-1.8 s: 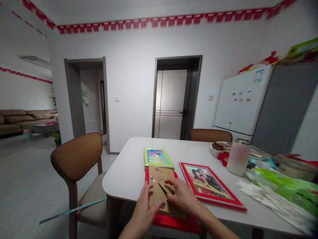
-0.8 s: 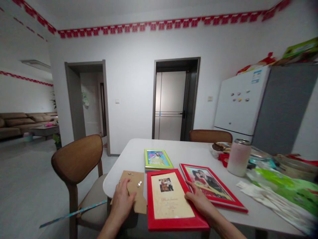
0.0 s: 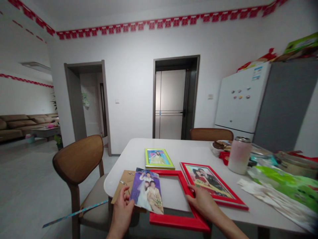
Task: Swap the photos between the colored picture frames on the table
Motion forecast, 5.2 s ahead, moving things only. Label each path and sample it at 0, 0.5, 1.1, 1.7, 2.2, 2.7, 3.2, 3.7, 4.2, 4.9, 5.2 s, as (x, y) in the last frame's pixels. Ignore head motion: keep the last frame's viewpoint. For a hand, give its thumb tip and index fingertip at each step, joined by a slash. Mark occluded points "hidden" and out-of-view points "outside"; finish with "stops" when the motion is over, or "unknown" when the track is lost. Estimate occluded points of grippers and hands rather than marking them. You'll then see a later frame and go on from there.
large brown backing board with stand: (127, 186) (127, 186) (127, 186) (127, 186) (127, 186) (127, 186) (131, 180) (169, 192) (169, 194) (169, 193) (167, 191)
purple wedding photo with cream back: (147, 190) (148, 192) (148, 189) (172, 188) (169, 191) (168, 194) (169, 194) hidden hidden hidden hidden
left hand: (133, 197)/(130, 187) (131, 202)/(129, 192) (151, 214)/(151, 191) (157, 187)/(152, 178) (164, 219)/(162, 196) (142, 221)/(145, 193) (123, 194)/(131, 185) (170, 207)/(173, 197) (174, 231)/(167, 206) (172, 227)/(165, 201) (170, 227)/(164, 201)
right hand: (189, 193)/(186, 185) (187, 194)/(185, 191) (158, 191)/(152, 186) (180, 183)/(174, 174) (177, 182)/(171, 180) (174, 183)/(174, 181) (138, 198)/(138, 182) (185, 207)/(181, 195) (182, 196)/(177, 192) (178, 190)/(177, 194) (174, 210)/(167, 207)

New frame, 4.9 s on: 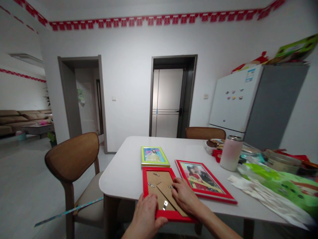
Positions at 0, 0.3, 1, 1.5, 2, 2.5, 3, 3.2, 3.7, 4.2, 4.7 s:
red picture frame: (164, 191) (163, 190) (162, 192) (162, 193) (160, 193) (163, 183) (199, 171) (203, 174) (202, 177) stops
large brown backing board with stand: (163, 190) (162, 188) (162, 188) (161, 191) (159, 192) (164, 181) hidden hidden hidden hidden hidden
purple wedding photo with cream back: hidden hidden hidden hidden hidden hidden (199, 170) (203, 172) (202, 176) stops
lime green picture frame: (155, 156) (155, 156) (155, 156) (155, 156) (155, 156) (155, 156) (155, 156) (155, 156) (155, 156) (155, 162) (160, 166)
left hand: (166, 222)/(159, 198) (164, 222)/(158, 198) (161, 223)/(157, 205) (161, 225)/(156, 206) (160, 229)/(155, 199) (167, 210)/(166, 187) (185, 179)/(178, 167) (195, 188)/(192, 177) (163, 179)/(157, 169) (150, 171)/(150, 172) (160, 187)/(156, 172)
right hand: (172, 187)/(172, 191) (169, 206)/(162, 203) (156, 190)/(150, 187) (154, 183)/(151, 182) (157, 171)/(158, 173) (181, 174)/(179, 171) (214, 173)/(212, 167) (219, 174)/(214, 169) (178, 169)/(175, 162) (154, 175)/(151, 171) (170, 174)/(165, 165)

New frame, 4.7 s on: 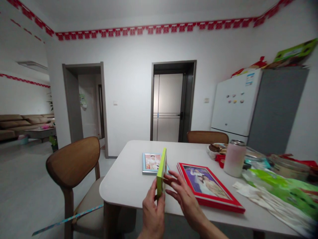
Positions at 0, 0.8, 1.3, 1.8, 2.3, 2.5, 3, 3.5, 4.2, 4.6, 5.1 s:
lime green picture frame: (162, 172) (164, 202) (164, 199) (162, 198) (162, 199) (162, 200) (163, 199) (164, 199) (164, 200) (163, 198) (165, 193)
brown backing board with stand: hidden (163, 199) (163, 198) (161, 196) (162, 196) (161, 198) (162, 198) (161, 197) (138, 187) (126, 191) (122, 192)
left hand: (162, 194)/(157, 179) (177, 235)/(181, 224) (160, 238)/(160, 219) (159, 233)/(158, 220) (159, 232)/(158, 219) (159, 234)/(159, 216) (161, 232)/(159, 219) (160, 232)/(159, 218) (127, 189)/(127, 179) (115, 194)/(115, 186) (151, 202)/(148, 186)
right hand: (172, 181)/(167, 170) (181, 203)/(178, 200) (174, 191)/(173, 194) (164, 216)/(159, 218) (149, 194)/(146, 195) (151, 186)/(151, 185) (156, 183)/(153, 178) (159, 196)/(158, 188) (164, 188)/(163, 181) (181, 202)/(178, 192) (178, 189)/(179, 177)

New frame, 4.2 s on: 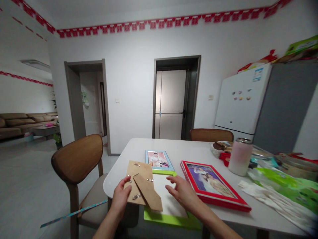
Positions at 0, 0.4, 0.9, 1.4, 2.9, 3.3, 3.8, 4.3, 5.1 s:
lime green picture frame: (168, 198) (167, 196) (169, 191) (170, 189) (170, 196) stops
brown backing board with stand: (141, 184) (129, 188) (126, 189) (126, 189) (126, 189) (126, 189) (126, 189) (126, 189) (138, 182)
blue photo of woman in yellow dress: (166, 194) (166, 194) (166, 188) (163, 180) (145, 189) (153, 180) (174, 192) (169, 193) (171, 193)
left hand: (130, 186)/(130, 177) (118, 190)/(118, 183) (154, 199)/(151, 183) (171, 198)/(175, 184) (143, 213)/(150, 193) (146, 182)/(149, 177) (160, 219)/(158, 196) (158, 229)/(157, 198) (136, 197)/(144, 187)
right hand: (167, 185)/(166, 179) (185, 200)/(181, 189) (182, 187)/(182, 175) (177, 183)/(181, 169) (155, 191)/(150, 181) (161, 180)/(157, 177) (181, 182)/(173, 179) (175, 181)/(173, 179) (147, 190)/(145, 182)

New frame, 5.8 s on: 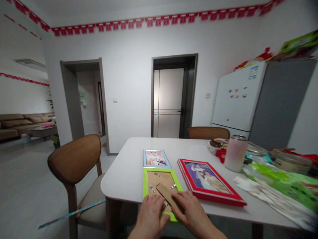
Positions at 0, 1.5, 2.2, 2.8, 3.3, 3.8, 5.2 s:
lime green picture frame: (164, 192) (164, 192) (163, 194) (163, 196) (165, 182) (204, 167) (206, 175)
brown backing board with stand: (163, 190) (163, 190) (163, 191) (162, 196) (166, 180) hidden hidden
blue photo of woman in yellow dress: hidden hidden hidden hidden hidden (203, 165) (205, 174)
light blue picture frame: (157, 159) (157, 159) (157, 159) (157, 159) (157, 159) (157, 159) (158, 183)
pink portrait photo with cream back: (156, 158) (156, 158) (156, 158) (156, 158) (156, 158) (156, 158) (157, 180)
left hand: (167, 218)/(166, 199) (165, 226)/(160, 202) (165, 229)/(160, 205) (164, 236)/(158, 204) (171, 205)/(171, 188) (191, 177)/(183, 166) (169, 210)/(168, 188)
right hand: (174, 207)/(171, 197) (170, 214)/(163, 217) (153, 197)/(153, 198) (159, 173)/(160, 175) (184, 180)/(180, 179) (219, 168)/(220, 162) (173, 197)/(164, 190)

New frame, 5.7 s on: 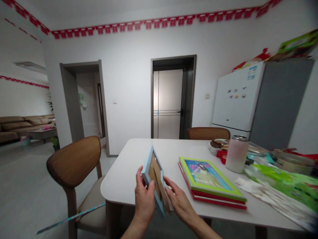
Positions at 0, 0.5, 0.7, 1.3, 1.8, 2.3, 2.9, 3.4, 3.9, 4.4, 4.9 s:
light blue picture frame: (156, 180) (159, 190) (160, 191) (160, 191) (160, 192) (162, 193) (161, 194) (162, 193) (161, 190) (163, 190) (170, 187)
small brown backing board with stand: (158, 181) (158, 188) (159, 190) (159, 189) (159, 190) (160, 192) (160, 192) (158, 185) (125, 185) (126, 187) (123, 188)
pink portrait photo with cream back: hidden hidden hidden hidden hidden hidden hidden hidden (161, 188) (163, 188) (159, 170)
left hand: (151, 181)/(143, 168) (149, 213)/(140, 194) (151, 216)/(148, 198) (151, 220)/(152, 200) (153, 220)/(152, 202) (153, 221)/(152, 201) (155, 222)/(153, 202) (152, 205)/(149, 189) (117, 185)/(117, 180) (117, 187)/(117, 178) (159, 185)/(162, 175)
right hand: (166, 187)/(163, 177) (163, 204)/(157, 195) (164, 207)/(157, 200) (149, 190)/(148, 189) (153, 184)/(151, 183) (170, 183)/(167, 185) (157, 177)/(156, 172) (164, 188)/(162, 182) (172, 189)/(172, 181) (179, 187)/(177, 175) (177, 184)/(179, 172)

